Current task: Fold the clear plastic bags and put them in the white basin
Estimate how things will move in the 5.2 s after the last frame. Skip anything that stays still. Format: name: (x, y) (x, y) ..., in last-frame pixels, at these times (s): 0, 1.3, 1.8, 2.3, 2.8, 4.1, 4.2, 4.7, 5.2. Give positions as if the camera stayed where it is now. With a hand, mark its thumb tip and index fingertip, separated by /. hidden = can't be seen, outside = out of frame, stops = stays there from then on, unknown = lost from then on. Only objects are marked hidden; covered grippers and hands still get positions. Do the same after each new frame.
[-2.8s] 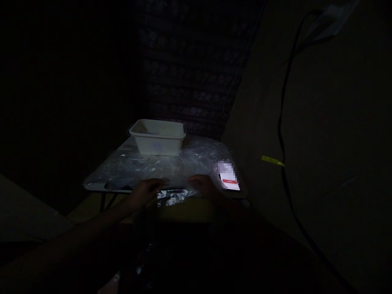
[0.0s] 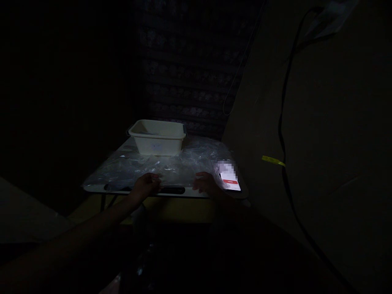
clear plastic bag: (177, 174) (176, 178) (176, 176) (180, 177) (178, 177) (183, 174) (182, 174) (183, 175) (180, 160)
left hand: (162, 180)/(159, 178) (162, 184)/(160, 178) (160, 182)/(157, 178) (177, 192)/(177, 175) (178, 186)/(176, 173) (180, 194)/(186, 188) (179, 195)/(185, 192) (178, 192)/(180, 194) unknown
right hand: (195, 182)/(195, 175) (192, 182)/(195, 176) (193, 185)/(192, 177) (192, 179)/(188, 174) (180, 180)/(176, 172) (188, 167)/(185, 161) (189, 167)/(186, 160) (192, 165)/(189, 159) (207, 153)/(192, 159)

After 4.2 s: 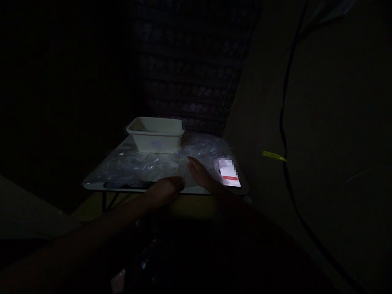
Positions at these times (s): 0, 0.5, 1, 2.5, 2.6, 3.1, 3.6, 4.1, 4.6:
clear plastic bag: (182, 171) (182, 172) (179, 157) (176, 171) (176, 172) (174, 170) (173, 174) (174, 172) (177, 168)
right hand: (188, 164)/(186, 157) (191, 162)/(188, 156) (206, 149)/(191, 156) (195, 170)/(195, 166) (196, 169)/(195, 165) (193, 163)/(189, 170) (190, 168)/(187, 167) (190, 169)/(189, 166) (193, 169)/(190, 165)

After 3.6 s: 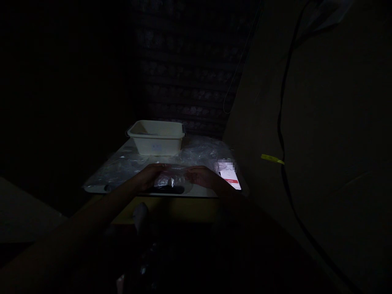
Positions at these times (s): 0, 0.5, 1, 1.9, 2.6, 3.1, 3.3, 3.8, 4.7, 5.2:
left hand: (169, 170)/(174, 166) (167, 170)/(173, 165) (165, 173)/(167, 169) (166, 174)/(165, 166) (172, 188)/(169, 172) (172, 192)/(171, 175) (172, 191)/(170, 175) (174, 192)/(169, 174) (173, 189)/(169, 175) (170, 184)/(168, 170)
right hand: (190, 170)/(187, 170) (190, 172)/(188, 169) (193, 171)/(190, 168) (193, 170)/(192, 165) (177, 170)/(172, 167) (165, 186)/(168, 175) (168, 186)/(171, 175) (177, 186)/(182, 173) (190, 171)/(187, 169) (184, 173)/(181, 172)

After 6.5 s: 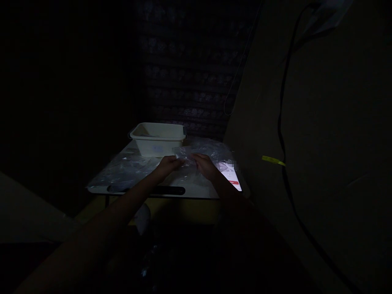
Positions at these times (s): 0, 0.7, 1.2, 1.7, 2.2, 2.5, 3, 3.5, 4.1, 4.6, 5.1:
clear plastic bag: (186, 163) (184, 165) (183, 160) (183, 163) (184, 165) (182, 163) (183, 163) (184, 163) (182, 177) (183, 170) (173, 154)
left hand: (185, 162)/(183, 164) (183, 162)/(180, 167) (181, 161)/(178, 164) (179, 163)/(181, 159) (180, 161)/(180, 154) (181, 161)/(177, 152) (180, 168)/(178, 158) (184, 166)/(181, 164) (179, 174)/(176, 177) (146, 149)/(145, 135) (140, 156)/(145, 152)
right hand: (192, 156)/(192, 159) (189, 160)/(192, 165) (189, 162)/(192, 164) (191, 161)/(192, 160) (194, 159)/(192, 156) (188, 165)/(191, 165) (188, 162)/(188, 159) (187, 164)/(187, 162) (185, 170)/(186, 172) (187, 165)/(189, 168) (176, 149)/(178, 151)

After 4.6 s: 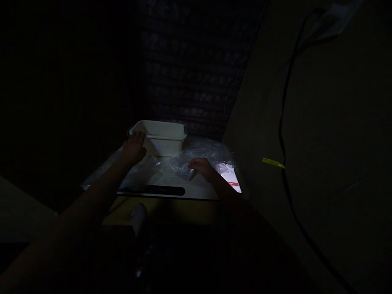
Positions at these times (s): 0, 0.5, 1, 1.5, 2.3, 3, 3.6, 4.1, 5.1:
clear plastic bag: (183, 170) (173, 153) (143, 147) (142, 147) (147, 140) hidden hidden hidden hidden
clear plastic bag: hidden hidden hidden hidden hidden (203, 160) (199, 161) (195, 161) (189, 170)
left hand: (145, 147)/(145, 132) (138, 154)/(144, 150) (137, 160)/(138, 158) (137, 162)/(140, 159) (142, 151)/(144, 147) (148, 145)/(142, 131) (161, 151)/(159, 140) (173, 157)/(175, 156) (180, 165)/(180, 163)
right hand: (187, 165)/(189, 168) (177, 148)/(179, 151) (143, 139)/(143, 138) (146, 140)/(141, 134) (189, 136)/(182, 131) (195, 175)/(191, 175) (193, 170)/(191, 172) (206, 147)/(204, 149) (192, 161)/(194, 154)

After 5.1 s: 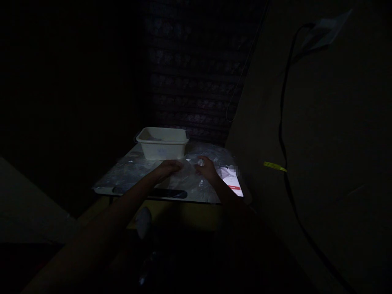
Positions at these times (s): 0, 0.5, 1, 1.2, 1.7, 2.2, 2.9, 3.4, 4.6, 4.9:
clear plastic bag: (191, 174) (192, 178) (189, 177) (187, 179) (188, 175) (190, 176) (180, 170) (178, 169) (180, 182) (179, 174)
left hand: (182, 169)/(183, 167) (181, 168)/(179, 171) (176, 165)/(176, 162) (171, 164)/(170, 159) (174, 172)/(174, 167) (176, 201)/(185, 191) (169, 147)/(168, 146) (161, 137)/(162, 136) (164, 166)/(164, 166) (166, 156)/(165, 159)
right hand: (195, 165)/(196, 159) (202, 161)/(202, 162) (203, 162)/(204, 162) (203, 163)/(203, 164) (202, 165)/(200, 164) (210, 169)/(205, 164) (193, 162)/(191, 161) (199, 151)/(199, 152) (197, 161)/(196, 166) (197, 156)/(196, 160)

